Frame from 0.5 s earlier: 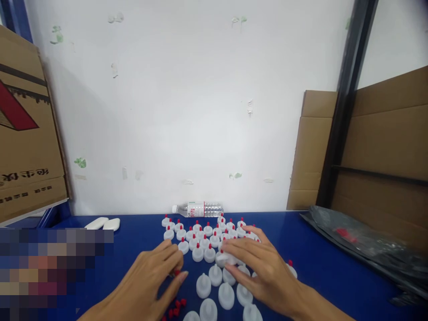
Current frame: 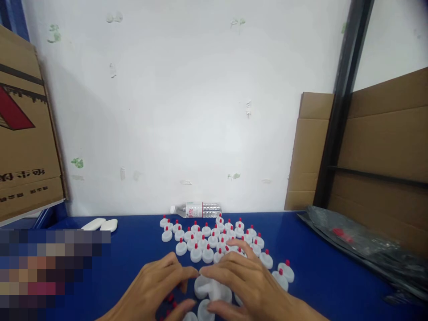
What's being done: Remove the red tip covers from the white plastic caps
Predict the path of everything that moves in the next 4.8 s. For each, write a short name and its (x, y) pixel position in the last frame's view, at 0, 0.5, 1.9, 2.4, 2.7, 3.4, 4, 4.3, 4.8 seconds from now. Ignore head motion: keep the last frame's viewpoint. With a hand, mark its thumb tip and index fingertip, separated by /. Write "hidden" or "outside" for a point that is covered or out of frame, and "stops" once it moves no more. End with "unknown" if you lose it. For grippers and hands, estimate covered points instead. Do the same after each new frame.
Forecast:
white plastic nozzle cap: (218, 291) (164, 239) hidden (160, 255) stops
white plastic nozzle cap: (181, 248) (181, 248) (181, 248) (201, 271) (213, 295) (213, 294) (231, 251) (230, 254) (230, 257)
left hand: (191, 297)/(198, 278) (163, 235)/(166, 238) (175, 260)/(185, 246) (181, 275)/(199, 272) (197, 296)/(202, 293) (198, 289)/(197, 301) (186, 267)/(173, 299) (180, 289)/(188, 293) outside/(149, 313)
right hand: (209, 305)/(204, 274) (219, 289)/(208, 268) (222, 288)/(210, 290) (211, 304)/(205, 266) (207, 318)/(205, 281) (209, 305)/(205, 278) (244, 252)/(227, 245) (235, 255)/(224, 242) (234, 260)/(223, 245)

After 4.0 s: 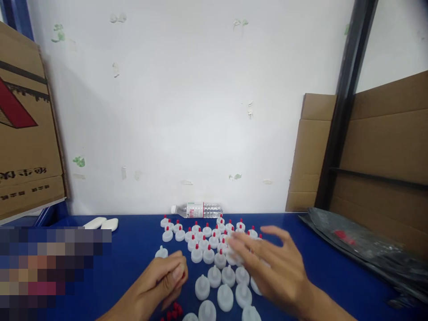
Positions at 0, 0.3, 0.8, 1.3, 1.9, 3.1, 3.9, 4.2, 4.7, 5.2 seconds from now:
white plastic nozzle cap: (234, 251) (232, 255) (232, 258) (229, 258) (226, 263) (212, 308) (156, 248) stops
white plastic nozzle cap: (167, 235) (167, 235) (167, 235) (167, 235) (167, 235) (167, 235) (167, 235) (169, 235) (184, 256) (215, 309)
red tip cover: (167, 228) (167, 228) (167, 228) (167, 228) (167, 228) (167, 228) (167, 228) (172, 234) (179, 243) hidden
left hand: (187, 267)/(174, 300) (181, 289)/(188, 294) outside/(150, 314) unknown
right hand: (246, 253)/(229, 246) (237, 256)/(226, 243) (236, 261)/(225, 245) (234, 263)/(223, 245) (231, 269)/(220, 250) outside/(207, 295) (238, 281)/(218, 282) (239, 282)/(218, 288) (223, 288)/(216, 265) outside/(208, 296)

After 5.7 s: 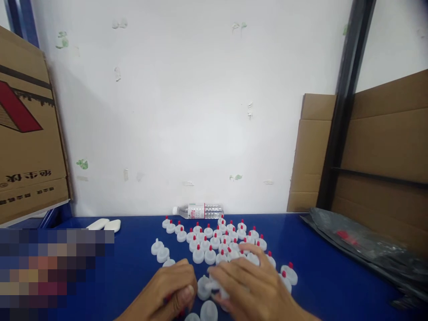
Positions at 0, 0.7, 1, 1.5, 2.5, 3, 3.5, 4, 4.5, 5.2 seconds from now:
white plastic nozzle cap: (218, 288) (220, 290) (194, 258) (183, 264) hidden hidden hidden (182, 263) stops
white plastic nozzle cap: (198, 256) (198, 256) (198, 256) (198, 256) (196, 269) (209, 280) (211, 290) (212, 290) (220, 266) (187, 249)
red tip cover: (198, 247) (198, 247) (198, 247) (198, 247) (193, 264) hidden hidden hidden hidden hidden
left hand: (194, 288)/(189, 310) (206, 307)/(213, 293) (186, 257)/(192, 261) (181, 258)/(192, 256) (190, 264)/(208, 252) (197, 282)/(205, 279) (196, 282)/(203, 285) (191, 282)/(190, 293) (183, 286)/(183, 295) (173, 250)/(185, 248)
right hand: (220, 289)/(213, 270) (216, 311)/(210, 268) (220, 315)/(214, 259) (222, 304)/(215, 265) (229, 279)/(214, 262) (216, 314)/(211, 290) (213, 297)/(215, 294) (218, 292)/(219, 295) (225, 272)/(228, 281) (218, 299)/(212, 280)

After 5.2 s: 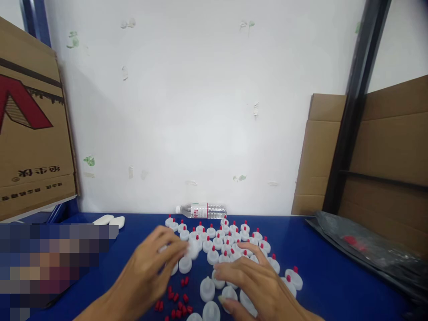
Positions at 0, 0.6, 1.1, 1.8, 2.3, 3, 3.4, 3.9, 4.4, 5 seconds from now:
white plastic nozzle cap: (191, 249) (152, 253) hidden hidden hidden (149, 254) stops
white plastic nozzle cap: (236, 256) hidden hidden hidden (231, 258) (221, 300) (216, 294) (210, 296) (225, 263) (209, 280)
left hand: (177, 249)/(189, 248) (151, 236)/(149, 249) (166, 232)/(161, 250) (176, 242)/(168, 261) (182, 254)/(183, 268) (203, 290)/(206, 310) unknown
right hand: (222, 301)/(217, 281) (226, 286)/(218, 290) (227, 276)/(215, 254) (233, 265)/(222, 255) (238, 255)/(223, 247) (221, 301)/(208, 280) (213, 312)/(209, 274) (225, 290)/(211, 272) (231, 265)/(220, 249) (215, 302)/(210, 260)

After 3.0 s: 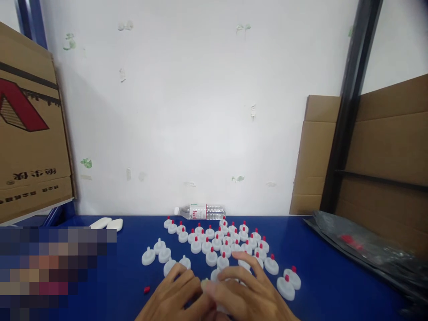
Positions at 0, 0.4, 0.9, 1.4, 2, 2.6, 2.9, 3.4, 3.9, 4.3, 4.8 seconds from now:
white plastic nozzle cap: (219, 301) (214, 296) (209, 298) (224, 264) (208, 282) (163, 267) (152, 263) (153, 269) stops
white plastic nozzle cap: (223, 261) (223, 261) (223, 261) (223, 261) (223, 261) (223, 261) (223, 261) (226, 263) (212, 311) (222, 282) (221, 280)
right hand: (219, 302)/(206, 282) (212, 314)/(207, 276) (224, 291)/(209, 274) (230, 266)/(219, 250) (213, 303)/(208, 262) (228, 269)/(215, 258) (228, 269)/(215, 260) (227, 275)/(218, 266) outside/(209, 305) (231, 288)/(223, 293) (232, 284)/(221, 291)

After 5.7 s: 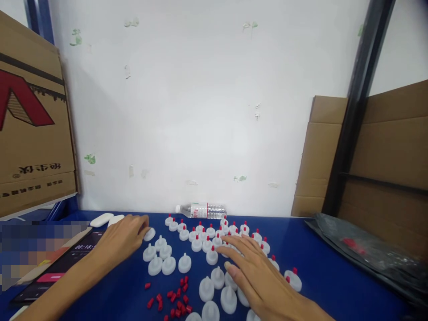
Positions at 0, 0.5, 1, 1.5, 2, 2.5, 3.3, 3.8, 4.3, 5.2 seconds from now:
white plastic nozzle cap: (149, 234) (145, 246) stops
white plastic nozzle cap: (212, 256) (211, 257) (220, 269) (211, 300) (225, 252) (209, 300) (152, 236) stops
white plastic nozzle cap: (244, 260) (244, 260) (244, 260) (244, 260) (244, 260) (244, 260) (244, 260) (244, 259) (246, 247) (213, 281)
red tip cover: hidden hidden hidden hidden hidden hidden hidden (247, 251) (241, 243) hidden
left hand: (148, 224)/(145, 232) (155, 222)/(147, 239) (187, 261)/(193, 264) (202, 296)/(195, 310) (179, 273)/(174, 283) (202, 291)/(204, 298) (150, 226)/(151, 235) (161, 224)/(163, 229) (170, 236)/(174, 241) (200, 276)/(206, 280)
right hand: (229, 269)/(217, 251) (222, 269)/(209, 256) (216, 279)/(214, 270) (210, 311)/(211, 313) (232, 265)/(228, 266) (215, 312)/(214, 310) (240, 242)/(236, 249) (245, 252)/(243, 259) (242, 245)/(236, 245) (216, 299)/(209, 275)

